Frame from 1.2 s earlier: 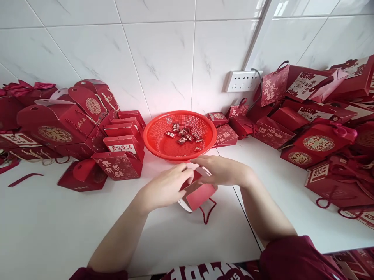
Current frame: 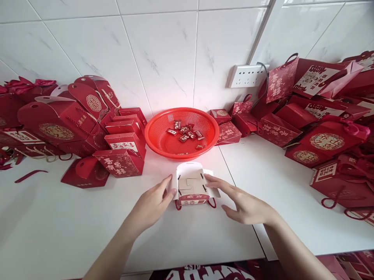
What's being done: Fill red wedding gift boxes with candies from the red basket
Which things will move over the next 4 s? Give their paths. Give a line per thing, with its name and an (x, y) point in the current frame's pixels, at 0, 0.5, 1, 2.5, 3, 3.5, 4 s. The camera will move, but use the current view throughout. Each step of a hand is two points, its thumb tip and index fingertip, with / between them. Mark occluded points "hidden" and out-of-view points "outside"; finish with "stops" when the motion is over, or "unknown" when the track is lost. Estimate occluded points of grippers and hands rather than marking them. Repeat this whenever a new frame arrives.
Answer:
red gift box with white interior and cord handles: (193, 187) (192, 185) (193, 199) (192, 204) (188, 189) (188, 187) (193, 190)
dark red wrapped candy: hidden hidden hidden hidden hidden (186, 138) (192, 154)
right hand: (223, 203)/(207, 186) (202, 174)/(195, 161) (208, 194)/(202, 167) (197, 209)/(194, 175) (186, 132)/(183, 125) (179, 137)/(179, 133) (203, 171)/(183, 149)

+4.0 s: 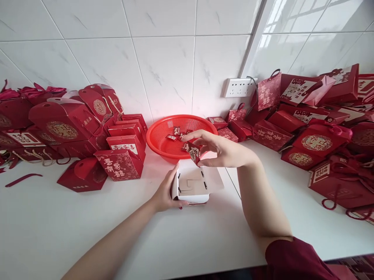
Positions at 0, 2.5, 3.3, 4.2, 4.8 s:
red gift box with white interior and cord handles: (193, 184) (192, 188) (199, 193) stops
dark red wrapped candy: (192, 152) (195, 192) stops
small bright red wrapped candy: hidden (186, 149) (201, 154) (195, 154) (195, 158)
left hand: (188, 205)/(177, 163) (188, 212)/(179, 166) (177, 185)/(175, 167) (190, 158)/(185, 163) (198, 162)/(196, 160)
right hand: (202, 163)/(184, 141) (185, 150)/(184, 147) (210, 161)/(205, 143) (200, 151)/(199, 154) (201, 156)/(204, 162)

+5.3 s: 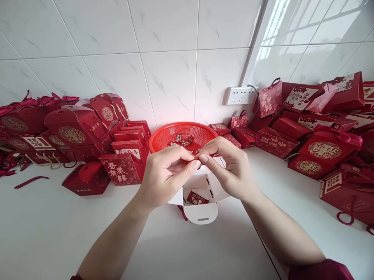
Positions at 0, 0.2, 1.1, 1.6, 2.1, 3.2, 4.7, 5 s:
small bright red wrapped candy: (196, 159) (196, 162) (200, 161) (199, 167) (196, 162) (193, 155) (198, 169) (199, 168)
left hand: (199, 164)/(197, 167) (197, 162)/(196, 167) (197, 163)/(195, 169) (198, 167)/(195, 175) (191, 160)/(188, 168) (192, 158)/(191, 157) (194, 168)/(188, 173) (193, 166)/(187, 171)
right hand: (200, 156)/(201, 163) (201, 159)/(200, 164) (197, 168)/(196, 158) (197, 172)/(197, 167) (192, 171)/(195, 160) (197, 161)/(202, 165) (198, 179)/(197, 169) (198, 178)/(199, 169)

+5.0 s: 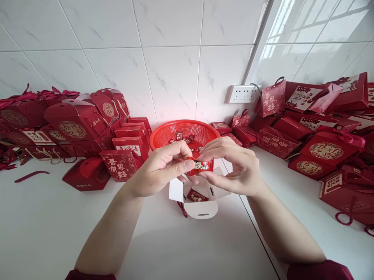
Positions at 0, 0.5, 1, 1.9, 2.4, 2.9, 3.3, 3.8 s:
red gift box with white interior and cord handles: (199, 196) (199, 196) (199, 196) (199, 191) (194, 221) (186, 207) (181, 199) (181, 199)
small bright red wrapped candy: (201, 165) (200, 163) (198, 164) (216, 148) (219, 152) (182, 197) stops
left hand: (196, 162)/(189, 168) (197, 160)/(189, 166) (199, 170)/(197, 167) (186, 173)/(167, 177) (185, 190)/(171, 192) unknown
right hand: (200, 174)/(201, 165) (200, 168)/(200, 163) (199, 169)/(198, 164) (221, 154)/(224, 150) (225, 157)/(232, 153) (209, 194)/(201, 185) (213, 171)/(209, 168) (188, 152)/(187, 149)

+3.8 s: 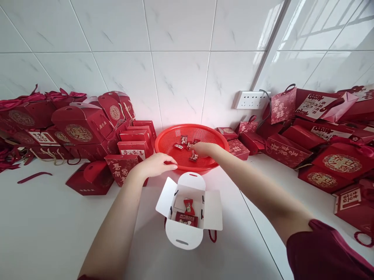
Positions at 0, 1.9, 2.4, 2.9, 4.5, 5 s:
red gift box with white interior and cord handles: (188, 210) (190, 211) (192, 207) (194, 204) (200, 216) (201, 218)
red candy with white label and black characters: (194, 156) (223, 184) (234, 190) (231, 187) (237, 173) (229, 171)
left hand: (178, 165)/(179, 167) (183, 179)/(168, 181) unknown
right hand: (195, 158)/(194, 155) (223, 191)/(226, 179) (231, 203)/(239, 185) (230, 199)/(236, 182) (238, 177)/(238, 171) (231, 176)/(229, 167)

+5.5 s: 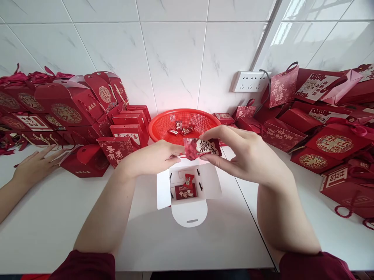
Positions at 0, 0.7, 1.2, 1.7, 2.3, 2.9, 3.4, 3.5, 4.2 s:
red gift box with white interior and cord handles: (188, 191) (186, 188) (187, 189) (184, 191) (187, 190) (180, 188) (187, 188) stops
red candy with white label and black characters: (202, 148) (181, 187) (181, 187) (181, 187) (181, 187) (181, 187) (181, 187) (181, 187) hidden
left hand: (183, 159)/(181, 166) (175, 161)/(165, 162) (184, 160)/(178, 169) (181, 159)/(173, 167) (185, 165)/(184, 169) (174, 165)/(183, 170) (179, 175)/(190, 161) (170, 203)/(194, 179) (177, 174)/(179, 159)
right hand: (205, 156)/(206, 143) (195, 162)/(191, 162) (201, 165)/(200, 173) (197, 167)/(201, 174) (198, 164)/(196, 168) (196, 193)/(189, 202) (210, 189)/(207, 194) (208, 184)/(215, 189) (200, 185)/(195, 176)

